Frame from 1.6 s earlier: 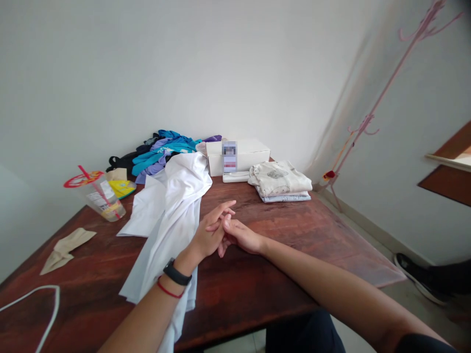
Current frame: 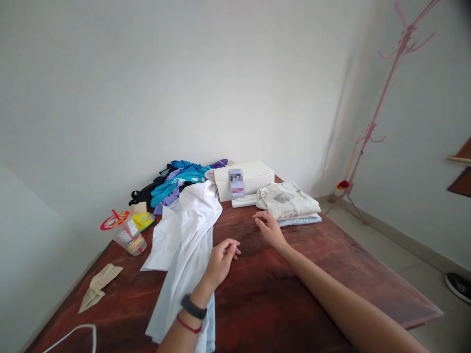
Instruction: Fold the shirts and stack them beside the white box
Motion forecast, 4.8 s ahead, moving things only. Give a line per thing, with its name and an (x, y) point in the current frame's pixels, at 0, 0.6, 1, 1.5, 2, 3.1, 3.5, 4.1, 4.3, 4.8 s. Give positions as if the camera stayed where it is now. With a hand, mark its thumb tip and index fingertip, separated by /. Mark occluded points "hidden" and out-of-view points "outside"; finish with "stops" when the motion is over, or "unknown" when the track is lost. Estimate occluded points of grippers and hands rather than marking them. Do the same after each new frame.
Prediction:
cream cartoon-print shirt: (288, 201) (288, 201) (288, 201) (288, 201) (288, 201) (287, 197) (292, 194) (231, 232) (233, 234) (252, 250)
left hand: (237, 243)/(240, 246) (235, 244)/(240, 247) (235, 245)/(240, 247) (239, 249)/(244, 250) (243, 250)/(244, 252) (234, 242)/(239, 245) (238, 244)/(242, 246) (224, 236)/(223, 227) (227, 241)/(223, 229) (246, 269)/(245, 256)
right hand: (257, 218)/(253, 218) (262, 228)/(260, 228) (297, 217)/(296, 216) (298, 215)/(297, 219) (298, 211)/(292, 216) (296, 201)/(292, 203) (298, 199)/(296, 197) (260, 243)/(253, 232) (264, 230)/(260, 222) (270, 222)/(256, 230)

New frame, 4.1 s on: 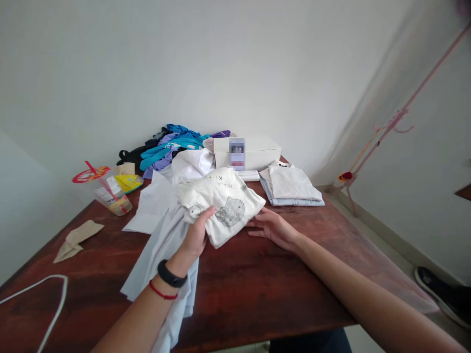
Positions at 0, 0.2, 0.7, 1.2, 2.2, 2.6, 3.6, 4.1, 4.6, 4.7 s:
cream cartoon-print shirt: (223, 204) (226, 207) (244, 225) (242, 227) (262, 267) (263, 267) (266, 270) (267, 270) (262, 269) (262, 268)
left hand: (215, 206)/(215, 197) (217, 212)/(214, 199) (235, 243)/(236, 229) (229, 234)/(228, 215) (210, 210)/(216, 198) (213, 206)/(212, 195) (251, 253)/(250, 230) (249, 245)/(249, 230) (235, 226)/(237, 226) (230, 221)/(233, 221)
right hand: (255, 219)/(248, 207) (261, 206)/(257, 197) (271, 197)/(252, 205) (263, 210)/(266, 220) (258, 222)/(251, 210) (258, 233)/(258, 234) (264, 243)/(249, 241) (261, 235)/(249, 233) (251, 236)/(248, 222) (251, 238)/(247, 222)

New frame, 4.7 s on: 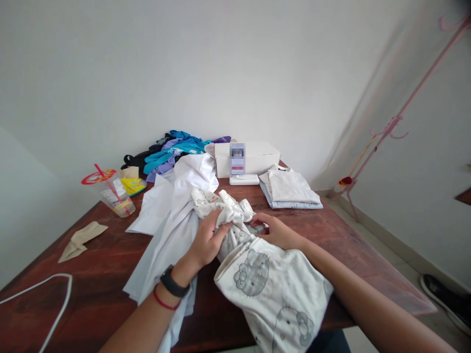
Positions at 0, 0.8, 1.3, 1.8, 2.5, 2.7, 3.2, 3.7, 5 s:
cream cartoon-print shirt: (261, 269) (246, 260) (247, 250) (248, 266) (238, 268) (227, 272) (229, 277) (229, 278) (225, 280)
left hand: (230, 220)/(233, 221) (205, 201)/(207, 196) (199, 199)/(201, 195) (191, 197)/(193, 194) (184, 197)/(190, 196) (168, 195)/(184, 200) (188, 199)/(204, 204) (200, 205)/(217, 211) (208, 206)/(208, 215)
right hand: (251, 239)/(247, 224) (256, 242)/(244, 233) (271, 221)/(271, 224) (307, 227)/(282, 243) (260, 267)/(244, 263) (267, 291)/(243, 288) (252, 270)/(237, 258) (247, 249)/(238, 227) (239, 270)/(229, 241)

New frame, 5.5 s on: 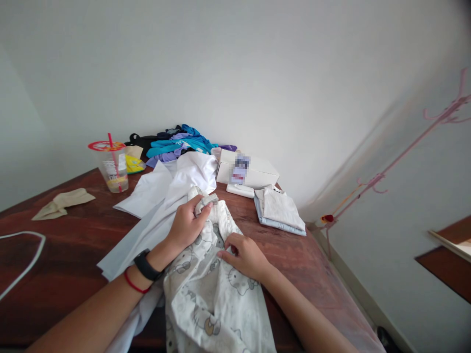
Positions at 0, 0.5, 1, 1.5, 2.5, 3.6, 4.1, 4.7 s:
cream cartoon-print shirt: (215, 279) (236, 261) (238, 264) (236, 266) (236, 263) (234, 266) (231, 265) (230, 267)
left hand: (212, 205)/(207, 214) (180, 182)/(179, 189) (189, 191)/(185, 175) (219, 232)/(220, 231) (214, 232)/(212, 226) (210, 228)/(204, 228) (204, 231)/(212, 217) (201, 213)/(203, 210)
right hand: (219, 254)/(225, 253) (277, 214)/(291, 233) (264, 221)/(264, 221) (238, 242)/(233, 243) (257, 227)/(255, 217) (271, 221)/(271, 228) (247, 228)/(244, 217) (243, 225)/(240, 220)

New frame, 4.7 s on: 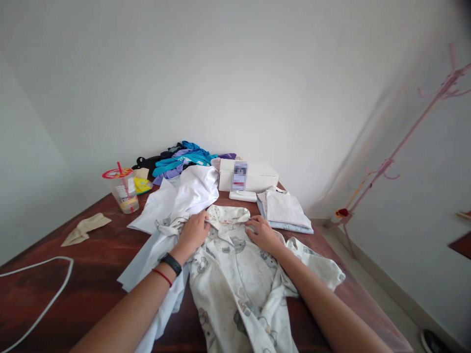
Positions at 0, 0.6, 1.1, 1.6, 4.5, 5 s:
cream cartoon-print shirt: (239, 273) (239, 281) (238, 287) (240, 287) (181, 288) (160, 308)
left hand: (206, 223)/(207, 220) (214, 215)/(209, 224) (208, 221)/(209, 219) (217, 213)/(213, 202) outside/(142, 302) unknown
right hand: (247, 230)/(245, 226) (248, 237)/(246, 214) (256, 229)/(243, 228) (251, 223)/(246, 208) (225, 176)/(223, 174) (127, 240)/(127, 222)

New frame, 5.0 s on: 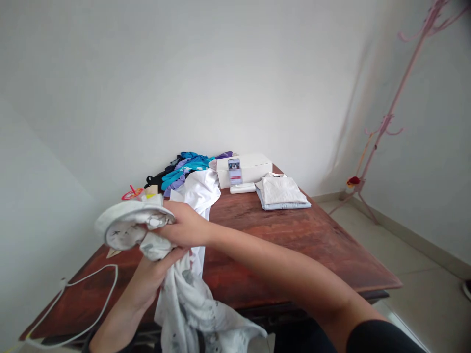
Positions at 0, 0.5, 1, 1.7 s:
cream cartoon-print shirt: (180, 279) (129, 216) (196, 242) (175, 243)
right hand: (140, 230)/(140, 221) (229, 229)/(226, 228) (230, 236)/(227, 236) (231, 229)/(231, 235)

